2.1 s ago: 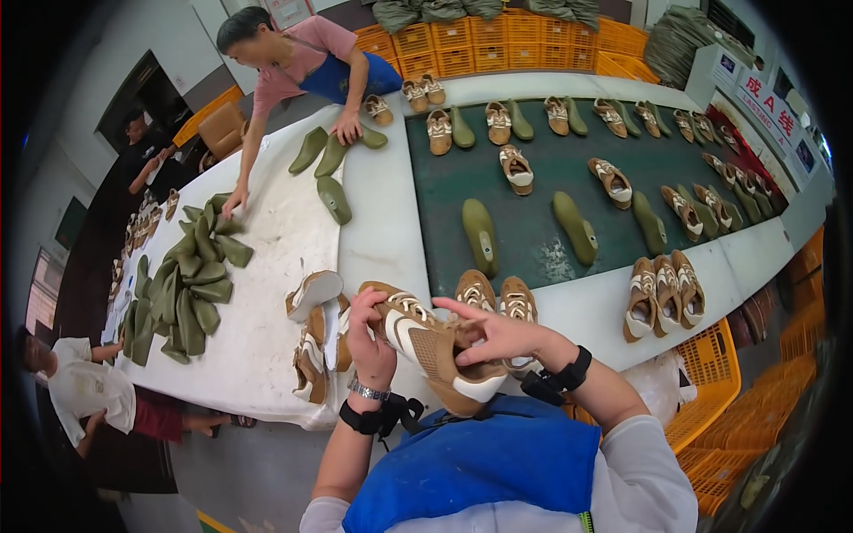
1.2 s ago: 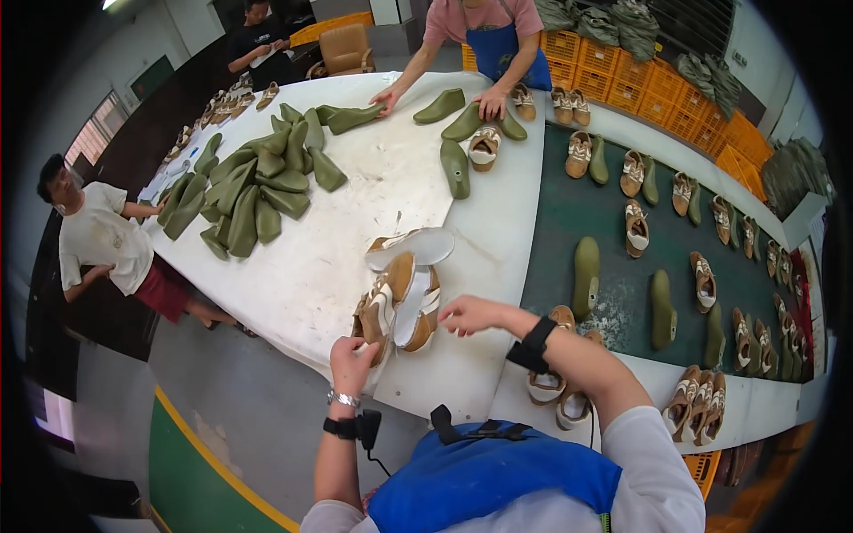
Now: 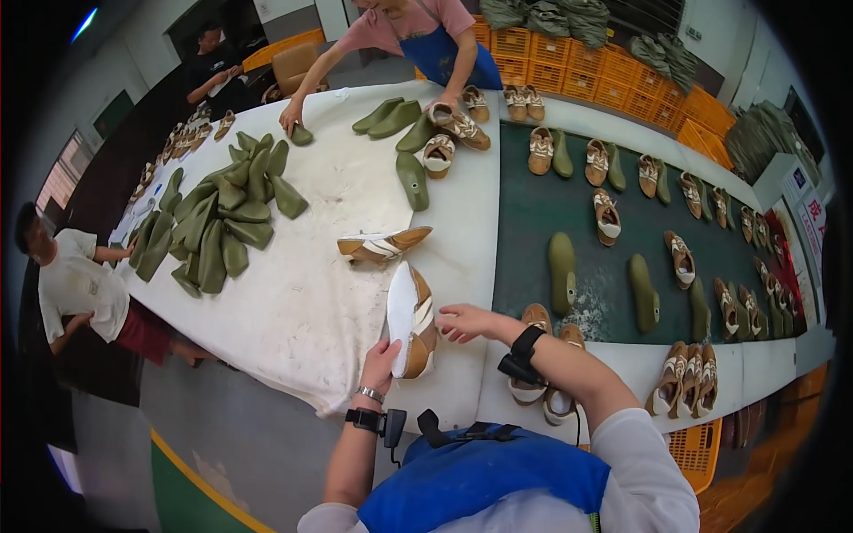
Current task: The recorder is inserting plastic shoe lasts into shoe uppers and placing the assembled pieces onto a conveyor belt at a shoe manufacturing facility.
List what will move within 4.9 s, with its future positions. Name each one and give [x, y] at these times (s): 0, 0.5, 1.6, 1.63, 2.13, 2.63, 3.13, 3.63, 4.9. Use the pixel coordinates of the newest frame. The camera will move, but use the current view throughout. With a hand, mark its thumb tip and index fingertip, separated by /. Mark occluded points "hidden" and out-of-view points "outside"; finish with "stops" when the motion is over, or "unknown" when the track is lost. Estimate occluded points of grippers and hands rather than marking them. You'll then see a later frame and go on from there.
tan sneaker upper with white stripes: [411, 320] [456, 317] [515, 334] [515, 334] [501, 314] [559, 229] [570, 224] stops
tan sneaker upper with white stripes: [382, 247] [382, 247] [382, 247] [382, 247] [382, 247] [382, 247] [392, 264] [507, 329] [520, 371]
left hand: [397, 343]/[398, 337] [428, 335]/[421, 313] [474, 353]/[500, 334] [475, 354]/[500, 337] [474, 323]/[486, 314] [395, 288]/[397, 265] [402, 268]/[400, 268] [493, 348]/[475, 323] [503, 382]/[506, 364]
right hand: [436, 318]/[435, 315] [473, 335]/[474, 301] [521, 352]/[528, 327] [523, 351]/[532, 323] [498, 379]/[492, 355] [563, 254]/[562, 242] [573, 298]/[568, 285] [525, 371]/[517, 335] [525, 393]/[521, 390]

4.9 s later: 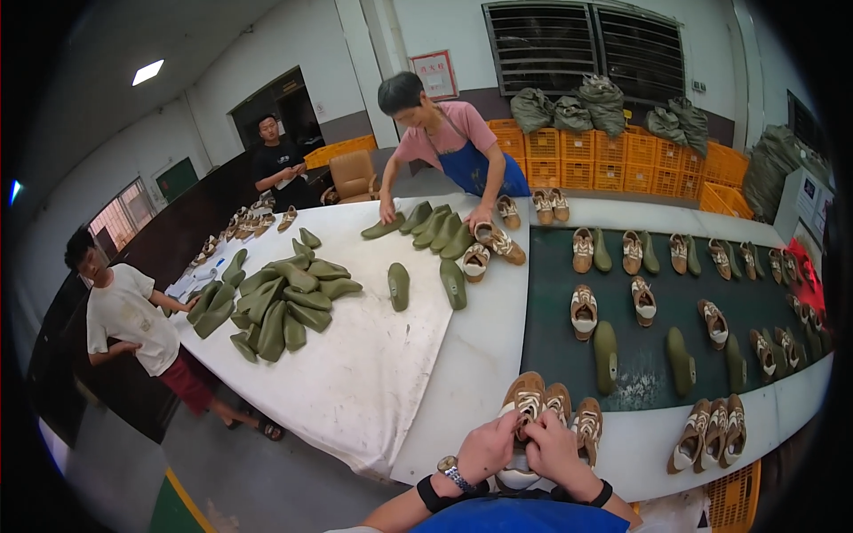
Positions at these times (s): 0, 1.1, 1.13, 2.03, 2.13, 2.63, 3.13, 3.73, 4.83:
tan sneaker upper with white stripes: [524, 416] [509, 409] [513, 408] [557, 404] [556, 392] [553, 366] [513, 269] [554, 226] [554, 226]
tan sneaker upper with white stripes: [557, 405] [557, 405] [557, 405] [557, 405] [557, 405] [557, 405] [557, 405] [571, 414] [619, 417]
left hand: [513, 430]/[516, 415] [525, 455]/[527, 451] [525, 456]/[527, 451] [522, 412]/[534, 398] [519, 396]/[531, 382] [523, 397]/[526, 366] [444, 469]/[441, 449] [546, 454]/[554, 421] [557, 427]/[565, 405]
right hand: [533, 440]/[528, 437] [564, 416]/[560, 411] [565, 415]/[561, 409] [541, 429]/[546, 406] [544, 432]/[547, 417] [536, 448]/[548, 425] [518, 296]/[526, 276] [570, 462]/[585, 430] [593, 425]/[599, 407]

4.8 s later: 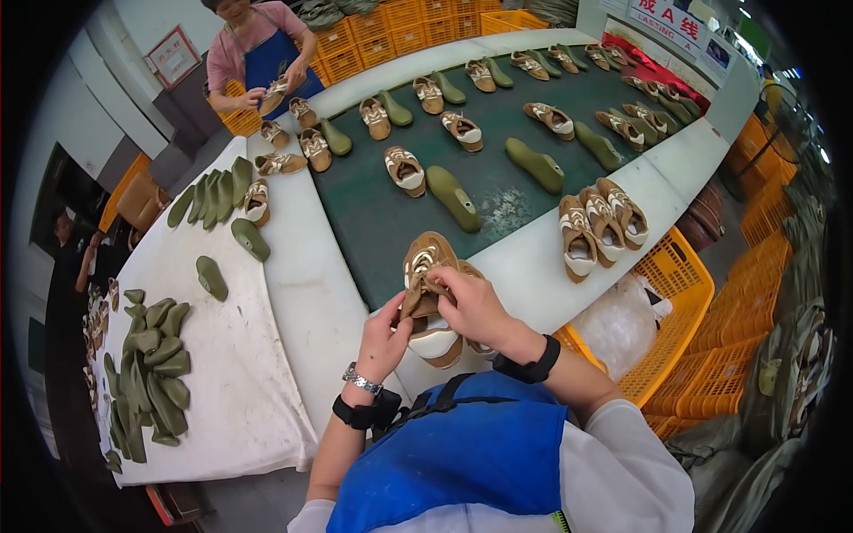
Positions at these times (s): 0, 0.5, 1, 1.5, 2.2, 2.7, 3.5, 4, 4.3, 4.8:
tan sneaker upper with white stripes: [432, 293] [420, 282] [419, 276] [414, 268] [410, 281] [394, 270] [557, 147] [69, 267] [237, 340] [300, 283]
left hand: [409, 320]/[402, 292] [409, 305]/[397, 295] [394, 304]/[394, 300] [403, 311]/[416, 278] [399, 317]/[406, 296] [382, 280]/[379, 261] [393, 327]/[383, 300] [409, 353]/[402, 338] [322, 382]/[328, 351] [284, 304]/[322, 259]
right hand: [443, 297]/[433, 275] [441, 297]/[427, 288] [436, 305]/[416, 302] [447, 292]/[437, 282] [444, 272]/[444, 260] [424, 277]/[420, 258] [548, 188]/[559, 176] [100, 266]/[100, 240] [303, 322]/[295, 308] [373, 376]/[351, 355]

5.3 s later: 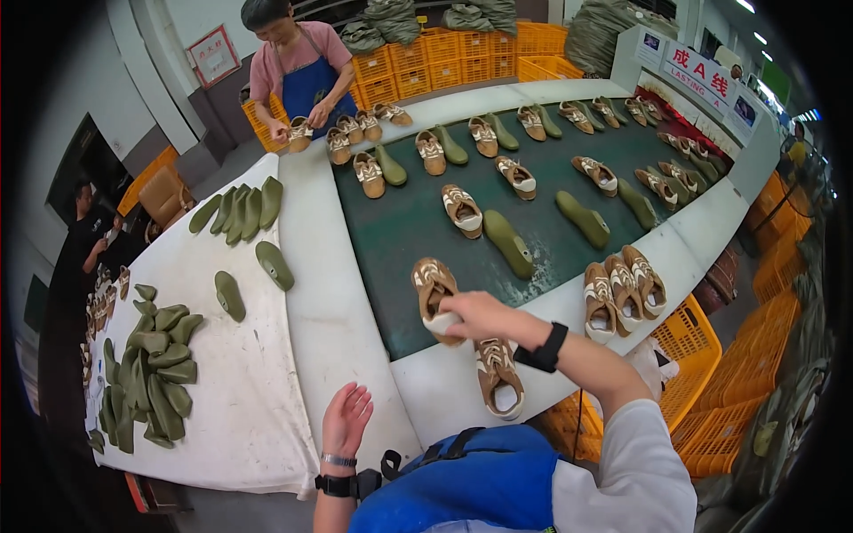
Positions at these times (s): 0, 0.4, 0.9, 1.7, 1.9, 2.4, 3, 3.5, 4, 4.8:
tan sneaker upper with white stripes: [437, 298] [402, 248] [405, 248] [415, 235] stops
tan sneaker upper with white stripes: [497, 373] [497, 373] [497, 373] [497, 373] [497, 373] [497, 373] [497, 373] [497, 373] [497, 373] [471, 368]
green plastic shoe last: [275, 264] [275, 264] [275, 264] [275, 264] [313, 291] [313, 282] [349, 352] [481, 260] [462, 269] [480, 270]
green plastic shoe last: [229, 296] [229, 296] [229, 296] [229, 296] [229, 296] [264, 333] [312, 367] [358, 375] [354, 375] [387, 304]
left hand: [344, 391]/[356, 385] [348, 408]/[352, 403] [370, 396]/[375, 393] [389, 475]/[382, 465] [338, 495]/[330, 487] [270, 353]/[257, 333] [321, 385]/[302, 367] [362, 392]/[342, 372] [361, 402]/[341, 382] [393, 316]/[377, 297]
right hand: [451, 331]/[444, 314] [408, 264]/[402, 256] [418, 271]/[408, 257] [344, 329]/[337, 317] [310, 319]/[310, 296] [323, 316]/[318, 310] [354, 376]/[352, 365] [487, 273]/[489, 263] [472, 301]/[467, 294] [488, 398]/[489, 377]

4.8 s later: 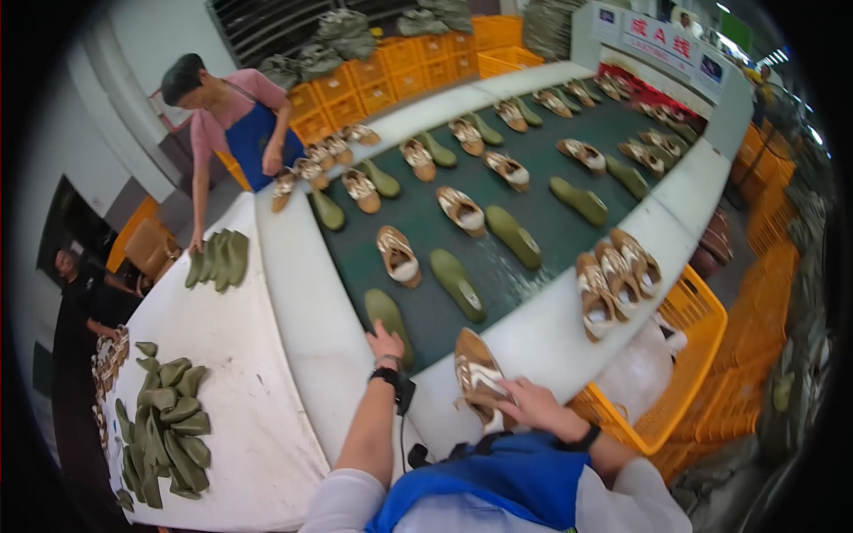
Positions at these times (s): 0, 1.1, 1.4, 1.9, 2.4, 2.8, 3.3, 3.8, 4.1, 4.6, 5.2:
tan sneaker upper with white stripes: [481, 380] [482, 378] [489, 388] [494, 386] [505, 383] [501, 376] [498, 350] [501, 381] [493, 380] [492, 375] [484, 375]
green plastic shoe last: [388, 325] [421, 317] stops
left hand: [396, 335]/[377, 318] [474, 381]/[472, 368] [466, 396]/[466, 379] [470, 398]/[469, 381] [471, 402]/[483, 390] [478, 399]/[484, 394] [492, 403]/[496, 387] [501, 398]/[508, 392] [490, 412]/[497, 414] [491, 392]/[498, 374] [487, 408]/[489, 382]
right hand: [502, 405]/[500, 384] [492, 384]/[485, 371] [493, 397]/[477, 395] [485, 404]/[482, 397] [484, 418]/[493, 413] [494, 400]/[486, 390] [499, 398]/[494, 378] [517, 393]/[513, 376] [515, 386]/[513, 373] [495, 398]/[493, 379] [490, 395]/[484, 377]

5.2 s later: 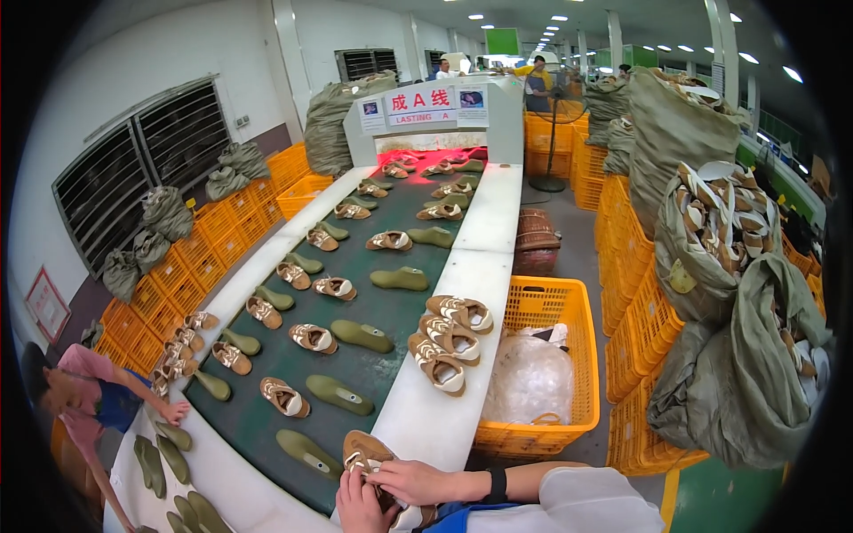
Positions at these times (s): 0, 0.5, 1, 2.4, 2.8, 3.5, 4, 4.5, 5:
tan sneaker upper with white stripes: [377, 476] [374, 467] [379, 470] [240, 437] [240, 437] [240, 437] [240, 437] [240, 437] hidden
left hand: [389, 497]/[371, 478] [374, 480]/[360, 473] [373, 488]/[366, 468] outside outside outside unknown
right hand: [385, 487]/[368, 478] [386, 484]/[365, 471] [378, 481]/[363, 468] [279, 449]/[269, 450] [402, 463]/[381, 460] [395, 519]/[379, 512] outside unknown

